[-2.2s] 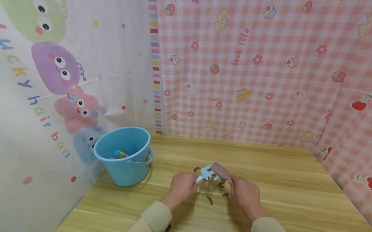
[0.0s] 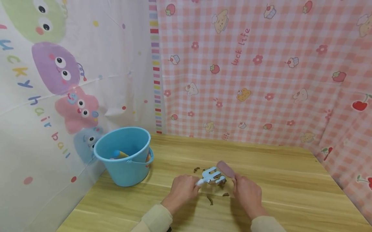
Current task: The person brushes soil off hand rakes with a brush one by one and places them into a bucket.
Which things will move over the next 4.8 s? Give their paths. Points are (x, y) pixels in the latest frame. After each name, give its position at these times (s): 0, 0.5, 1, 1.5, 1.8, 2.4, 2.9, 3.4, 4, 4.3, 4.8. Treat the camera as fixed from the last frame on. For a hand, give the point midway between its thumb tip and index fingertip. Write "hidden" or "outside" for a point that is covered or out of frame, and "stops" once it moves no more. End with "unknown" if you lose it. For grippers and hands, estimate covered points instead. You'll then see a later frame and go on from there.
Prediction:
pink brush: (227, 171) (220, 172) (230, 175) (219, 171) (225, 171) (216, 173) (228, 173) (217, 176) (219, 175) (220, 174) (226, 169)
right hand: (231, 175) (226, 178) (234, 180) (225, 175) (230, 177) (222, 181) (231, 179) (223, 184) (225, 182) (226, 181) (230, 176)

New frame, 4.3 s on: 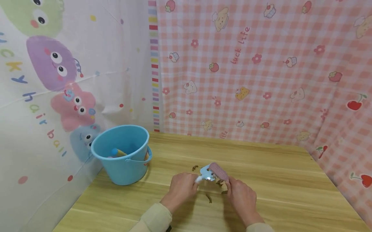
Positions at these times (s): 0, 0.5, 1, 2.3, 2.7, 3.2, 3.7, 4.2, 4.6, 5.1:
light blue hand rake: (205, 173) (204, 172) (205, 173) (201, 169) stops
pink brush: (219, 172) (225, 167) (230, 172) (212, 173) (215, 172) (211, 172) (217, 172) (211, 172) (216, 170) (219, 168)
right hand: (225, 179) (229, 175) (233, 177) (219, 180) (222, 179) (218, 179) (224, 180) (218, 177) (222, 177) (223, 176)

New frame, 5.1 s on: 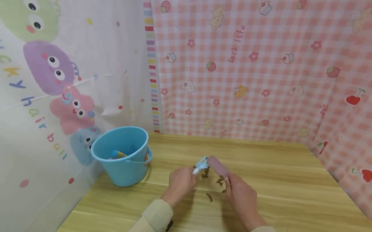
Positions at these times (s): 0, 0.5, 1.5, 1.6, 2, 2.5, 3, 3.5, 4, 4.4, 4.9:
light blue hand rake: (201, 166) (202, 165) (202, 165) (201, 165) (204, 167) (205, 169) (207, 171) stops
left hand: (192, 174) (194, 173) (194, 171) (193, 170) (196, 172) (196, 175) (197, 175) (198, 177) stops

